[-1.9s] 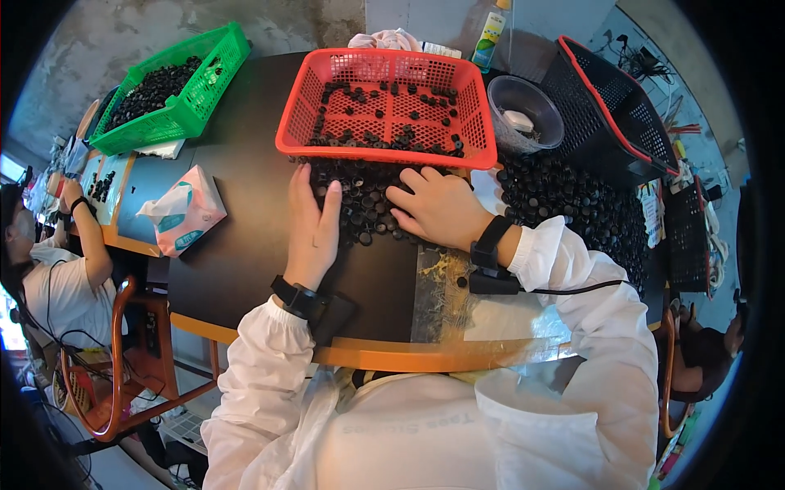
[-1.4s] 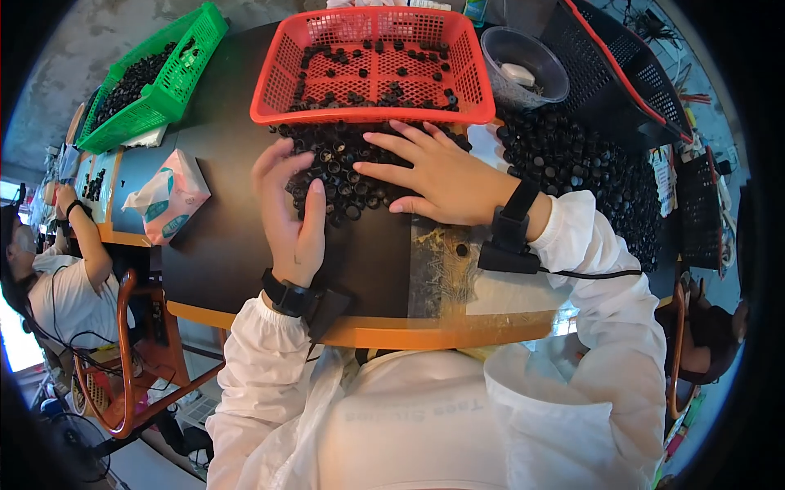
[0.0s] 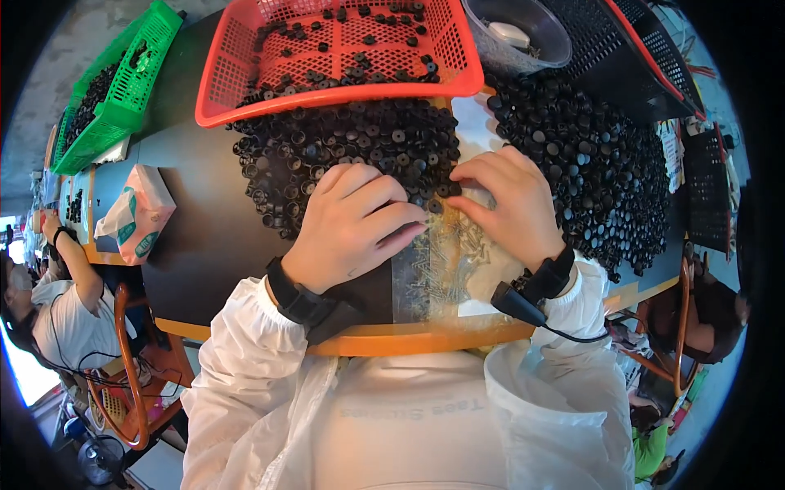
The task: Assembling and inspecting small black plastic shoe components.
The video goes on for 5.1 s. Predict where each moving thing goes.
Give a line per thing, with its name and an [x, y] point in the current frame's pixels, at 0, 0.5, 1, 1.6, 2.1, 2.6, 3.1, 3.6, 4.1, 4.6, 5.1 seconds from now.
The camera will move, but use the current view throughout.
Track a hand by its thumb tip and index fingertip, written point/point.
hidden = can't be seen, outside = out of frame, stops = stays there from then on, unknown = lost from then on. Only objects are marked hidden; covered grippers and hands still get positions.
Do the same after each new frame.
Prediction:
small black plastic cap: [453, 189] [459, 176] [460, 177] [465, 172] [457, 171] [430, 206] [426, 210] [426, 214] [441, 210] [456, 192] [448, 194]
small metal pin: hidden hidden hidden hidden [422, 185] [414, 201] [416, 211] [419, 215] [429, 210] [444, 192] [437, 194]
left hand: [407, 227]/[416, 214] [412, 247]/[428, 241] [413, 259]/[431, 249] [419, 255]/[430, 244] [400, 198]/[413, 181] [401, 203]/[399, 188] [403, 214]/[401, 206] [401, 220]/[404, 210] [415, 234]/[415, 194] [304, 200]/[234, 130] [287, 161]/[248, 140]
right hand: [460, 203]/[461, 177] [468, 189]/[466, 170] [466, 187]/[463, 166] [469, 185]/[464, 156] [460, 184]/[452, 155] [436, 219]/[427, 189] [430, 226]/[424, 197] [428, 228]/[422, 200] [439, 227]/[436, 201] [453, 209]/[453, 177] [445, 212]/[445, 182]

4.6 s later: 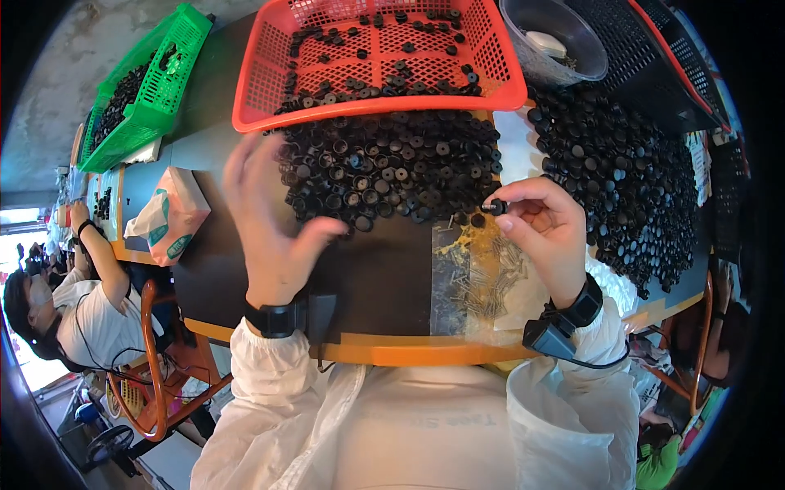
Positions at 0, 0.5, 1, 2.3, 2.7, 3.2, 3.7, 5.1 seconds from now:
small black plastic cap: [498, 207] [490, 209] [491, 207] [477, 223] [477, 219] [482, 214] [477, 217] [475, 228]
small black plastic cap: hidden hidden hidden hidden hidden hidden [427, 231] [461, 228]
small metal pin: [487, 207] [480, 209] [480, 208] [466, 222] [467, 221] [471, 216] [466, 219] hidden
left hand: [348, 212]/[276, 138] [330, 170]/[287, 147] [374, 277]/[297, 204] [332, 228]/[229, 116] [343, 187]/[246, 128] [386, 241]/[386, 224] [410, 241]/[418, 221] [449, 243]/[447, 202]
right hand: [495, 224]/[496, 193] [487, 227]/[488, 196] [489, 225]/[488, 197] [480, 237]/[474, 212] [482, 234]/[476, 209] [483, 231]/[480, 206] [480, 233]/[474, 206] [476, 245]/[480, 216]

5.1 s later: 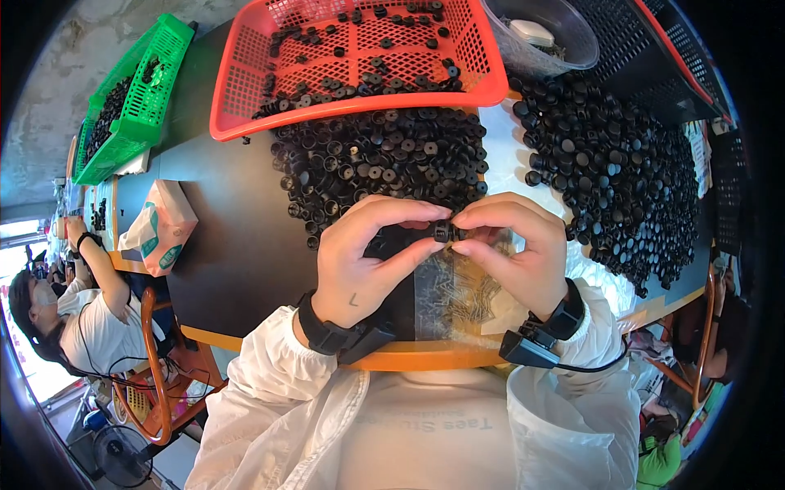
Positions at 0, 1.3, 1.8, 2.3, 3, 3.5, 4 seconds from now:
small black plastic cap: [456, 232] [458, 235] [461, 242] [461, 241] [457, 263] [459, 270] [459, 273]
small black plastic cap: [442, 232] [444, 234] [447, 241] [448, 240] [446, 259] [449, 265] [451, 269]
left hand: [430, 247]/[426, 205] [436, 254]/[430, 223] [438, 257]/[436, 228] [436, 256]/[435, 231] [444, 288]/[439, 246] [440, 284]/[447, 245] [433, 281]/[449, 253]
right hand: [458, 248]/[461, 219] [460, 254]/[458, 223] [460, 260]/[464, 231] [463, 263]/[462, 234] [465, 276]/[443, 240] [459, 286]/[445, 248] [455, 281]/[438, 251]

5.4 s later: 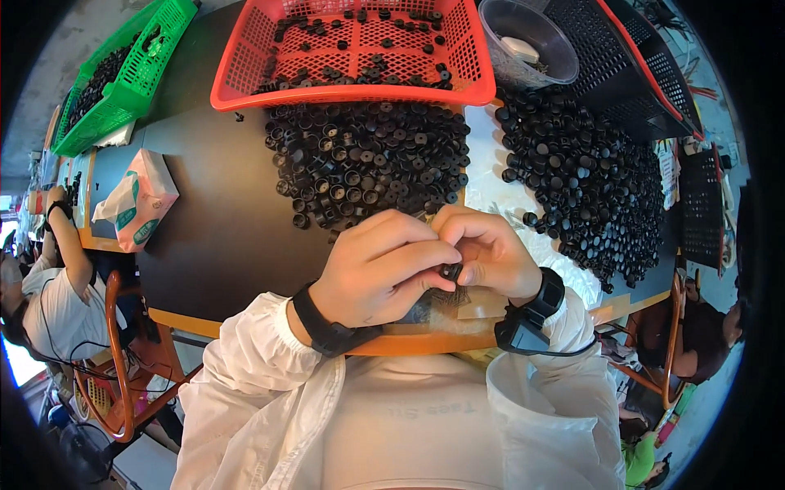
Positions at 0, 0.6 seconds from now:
small black plastic cap: [450, 272] [474, 231]
small black plastic cap: [448, 269] [471, 230]
right hand: [453, 283]/[438, 257] [476, 252]/[470, 220]

